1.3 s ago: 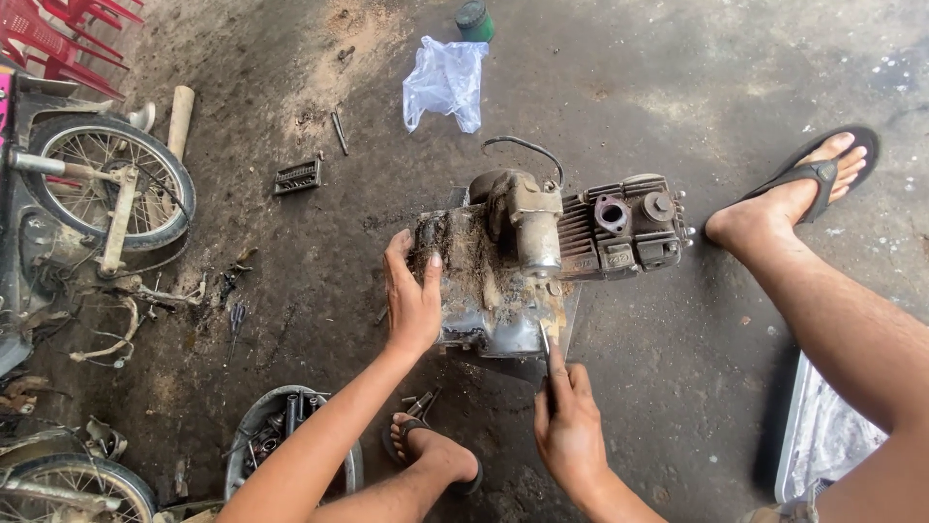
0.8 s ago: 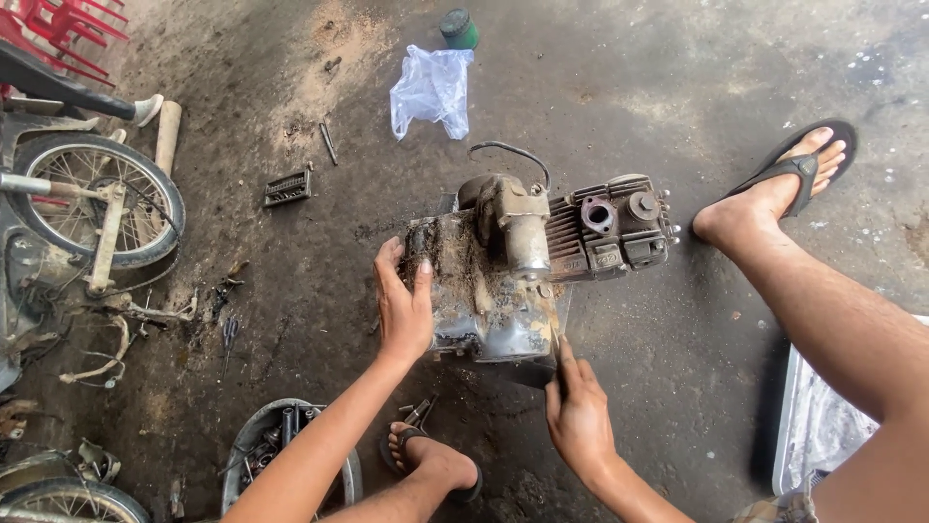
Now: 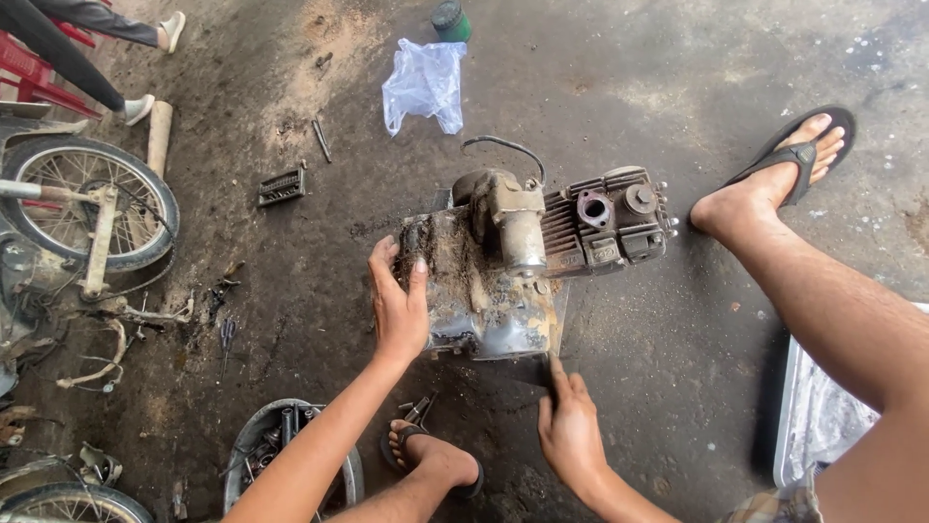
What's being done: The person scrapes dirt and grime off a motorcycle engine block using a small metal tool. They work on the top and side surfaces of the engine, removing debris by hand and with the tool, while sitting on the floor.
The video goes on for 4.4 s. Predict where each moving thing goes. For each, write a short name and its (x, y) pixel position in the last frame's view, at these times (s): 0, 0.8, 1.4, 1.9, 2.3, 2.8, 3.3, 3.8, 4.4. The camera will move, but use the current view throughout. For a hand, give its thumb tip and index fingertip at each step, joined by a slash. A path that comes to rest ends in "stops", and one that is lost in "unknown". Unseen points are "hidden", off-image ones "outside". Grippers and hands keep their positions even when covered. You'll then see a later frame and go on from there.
small metal scraper with dark handle: (553, 363) (557, 361) (551, 338) (545, 333) (557, 326) (542, 346) hidden hidden (532, 339)
left hand: (419, 263)/(389, 238) (419, 267)/(390, 243) (418, 268)/(390, 244) (419, 270)/(391, 244) (421, 271)/(393, 246) (420, 271)/(391, 247) (423, 272)/(396, 249) (420, 274)/(390, 249) (503, 327)/(510, 327)
right hand: (550, 403)/(556, 361) (564, 395)/(567, 345) (552, 383)/(561, 330) (551, 369)/(551, 314) (561, 347)/(564, 306) (551, 377)/(545, 335) (535, 328)/(530, 282) (535, 332)/(509, 285) (531, 345)/(532, 303)

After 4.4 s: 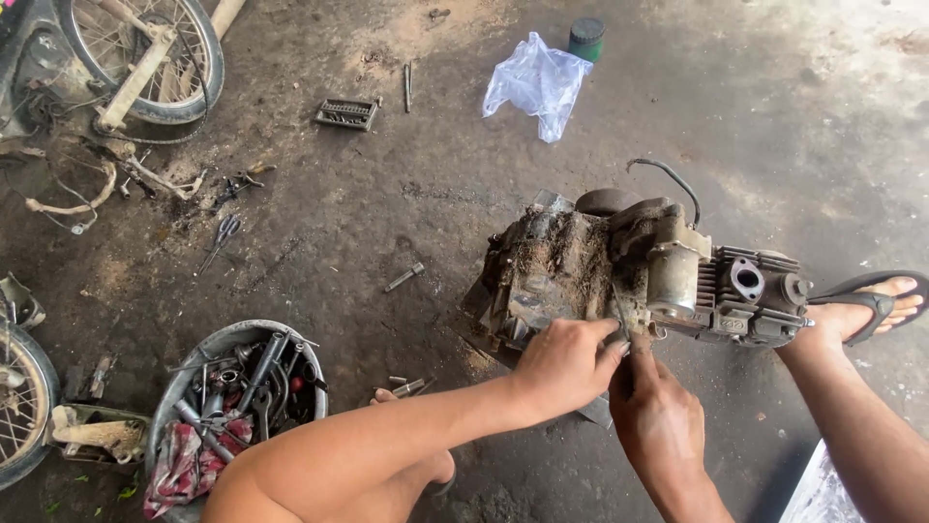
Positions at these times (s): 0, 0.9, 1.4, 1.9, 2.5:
small metal scraper with dark handle: (627, 363) (641, 364) (644, 361) (644, 366) (665, 353)
left hand: (613, 341)/(616, 344) (627, 344)/(618, 364) (633, 346)/(651, 314) (644, 347)/(650, 327) (654, 333)/(665, 317)
right hand: (623, 368)/(641, 329) (636, 373)/(662, 331) (639, 377)/(664, 331) (641, 375)/(660, 333) (671, 365)/(691, 314)

